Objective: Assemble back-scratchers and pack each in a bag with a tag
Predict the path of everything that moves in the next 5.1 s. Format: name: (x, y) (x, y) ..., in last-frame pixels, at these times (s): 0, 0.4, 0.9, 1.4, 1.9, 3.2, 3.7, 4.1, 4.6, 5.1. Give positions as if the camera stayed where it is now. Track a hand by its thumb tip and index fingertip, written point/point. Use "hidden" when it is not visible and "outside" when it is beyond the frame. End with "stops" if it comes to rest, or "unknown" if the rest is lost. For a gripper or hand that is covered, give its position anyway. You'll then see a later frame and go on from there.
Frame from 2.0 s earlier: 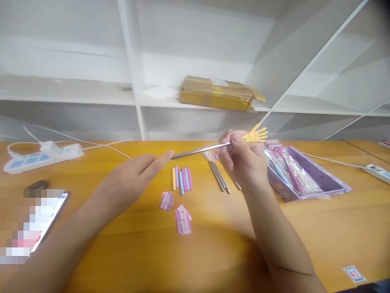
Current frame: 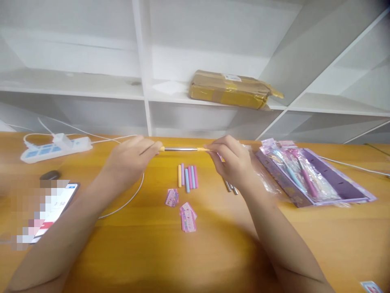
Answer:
yellow telescopic back-scratcher: (180, 150) (182, 153) (181, 158) (182, 159) (175, 160) (175, 149) (177, 134) (188, 134) (190, 137) (189, 133)
left hand: (150, 152)/(160, 150) (160, 155)/(164, 161) (163, 160)/(166, 162) (164, 162)/(168, 163) (166, 162)/(162, 167) (155, 150)/(156, 149) (128, 135)/(130, 134) (124, 138)/(120, 137) (122, 142)/(116, 146) (120, 135)/(117, 141)
right hand: (211, 151)/(204, 149) (210, 155)/(202, 152) (206, 157)/(198, 157) (205, 157)/(196, 160) (188, 158)/(187, 161) (206, 150)/(199, 151) (241, 135)/(231, 135) (264, 134)/(256, 135) (262, 139)/(256, 138) (264, 135)/(258, 134)

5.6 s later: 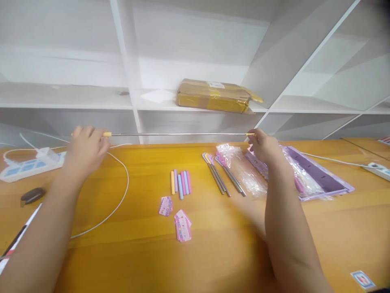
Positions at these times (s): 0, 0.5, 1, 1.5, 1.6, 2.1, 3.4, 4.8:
yellow telescopic back-scratcher: (177, 134) (176, 137) (175, 144) (175, 144) (175, 145) (172, 144) (168, 166) (174, 147)
left hand: (105, 137)/(106, 137) (119, 142)/(121, 137) (133, 149)/(139, 145) (131, 150)/(140, 147) (130, 150)/(140, 147) (127, 150)/(136, 148) (152, 171)/(162, 166) (132, 151)/(128, 153)
right hand: (250, 136)/(246, 136) (235, 135)/(230, 136) (218, 144)/(213, 142) (215, 143)/(211, 142) (216, 143)/(211, 142) (220, 146)/(212, 142) (197, 166)/(188, 165) (227, 145)/(221, 143)

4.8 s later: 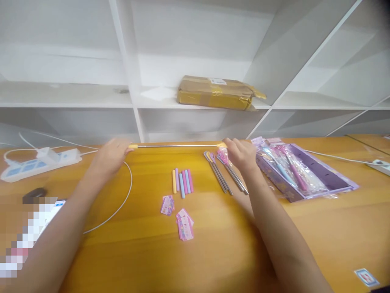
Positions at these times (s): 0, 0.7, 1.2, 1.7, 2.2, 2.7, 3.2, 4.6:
yellow telescopic back-scratcher: (175, 146) (178, 136) (185, 136) (181, 135) (178, 146) (168, 165) (171, 187) (162, 176)
left hand: (134, 149)/(129, 152) (99, 139)/(97, 143) (107, 141)/(104, 145) (118, 141)/(115, 143) (140, 153)/(138, 156) (160, 171)/(156, 177) (172, 192)/(159, 198) (161, 180)/(159, 188)
right hand: (229, 142)/(223, 141) (268, 136)/(260, 131) (268, 136)/(261, 131) (248, 133)/(248, 131) (222, 144)/(219, 142) (189, 165)/(185, 164) (216, 174)/(215, 173) (257, 165)/(253, 168)

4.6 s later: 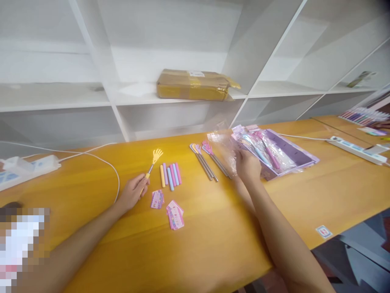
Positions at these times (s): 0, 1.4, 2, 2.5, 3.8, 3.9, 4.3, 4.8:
yellow telescopic back-scratcher: (149, 173) (155, 185) (164, 175) (186, 195) (180, 206) (179, 206) (166, 191) (152, 188)
clear plastic bag: (227, 151) (134, 177) (128, 178) hidden (127, 183) (131, 185) (110, 178) (121, 183)
left hand: (147, 177)/(147, 185) (152, 196)/(160, 200) (157, 193)/(158, 198) unknown
right hand: (237, 153)/(234, 156) (155, 195)/(167, 200) (167, 166)/(167, 172) (182, 195)/(189, 209) (178, 206)/(174, 186) (177, 206)/(174, 185) (182, 196)/(178, 184) (180, 197)/(177, 192)

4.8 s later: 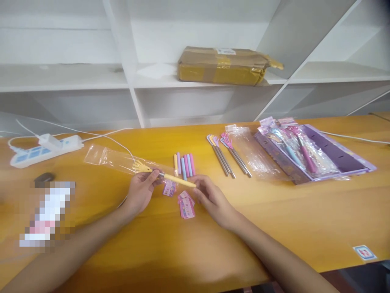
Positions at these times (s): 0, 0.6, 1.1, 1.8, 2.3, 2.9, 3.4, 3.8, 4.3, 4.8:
yellow telescopic back-scratcher: (165, 175) (159, 182) (155, 179) (163, 182) (163, 182) (165, 184) (168, 188) (170, 186) (172, 187) (180, 235)
clear plastic bag: (135, 167) (142, 177) (151, 178) (157, 175) (158, 176) (161, 178) (163, 180) (167, 181) (169, 183) (178, 227)
left hand: (159, 172)/(159, 174) (170, 183)/(171, 183) (172, 187)/(174, 187) (180, 199)/(182, 197) (185, 214)/(185, 202) (184, 213)/(186, 202) (186, 215)/(184, 211) (182, 213)/(183, 206) (180, 214)/(184, 210) (175, 203)/(176, 200)
right hand: (193, 188)/(190, 182) (190, 192)/(194, 192) (188, 204)/(192, 191) (186, 208)/(184, 208) (180, 207)/(184, 199) (182, 207)/(195, 211) (183, 207)/(185, 215) (186, 202)/(186, 216) (186, 205)/(193, 217) (200, 272)/(212, 280)

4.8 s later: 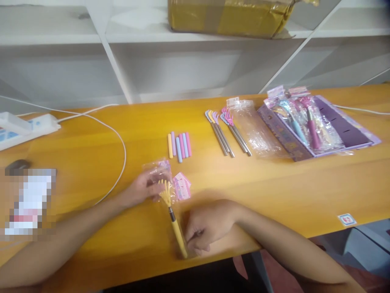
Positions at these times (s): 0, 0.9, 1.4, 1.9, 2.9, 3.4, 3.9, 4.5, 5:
yellow telescopic back-scratcher: (174, 220) (176, 240) stops
clear plastic bag: (171, 212) (175, 231) stops
pink paper tag: (183, 188) (183, 188) (186, 187) (191, 178) (184, 172) (203, 164) (179, 194) (186, 174) (187, 171)
left hand: (167, 189)/(169, 184) (172, 184)/(164, 192) (170, 179)/(167, 192) (165, 173)/(168, 189) (173, 193)/(167, 179) (173, 192)/(178, 175) (173, 194)/(178, 174) (172, 195)/(178, 181) (168, 178)/(173, 175)
right hand: (194, 251)/(206, 258) (184, 197)/(182, 182) (186, 189)/(186, 178) (188, 173)/(193, 174) (190, 175)/(184, 171) (205, 169)/(213, 164) (183, 213)/(187, 215) (190, 182)/(188, 181) (191, 178)/(190, 174)

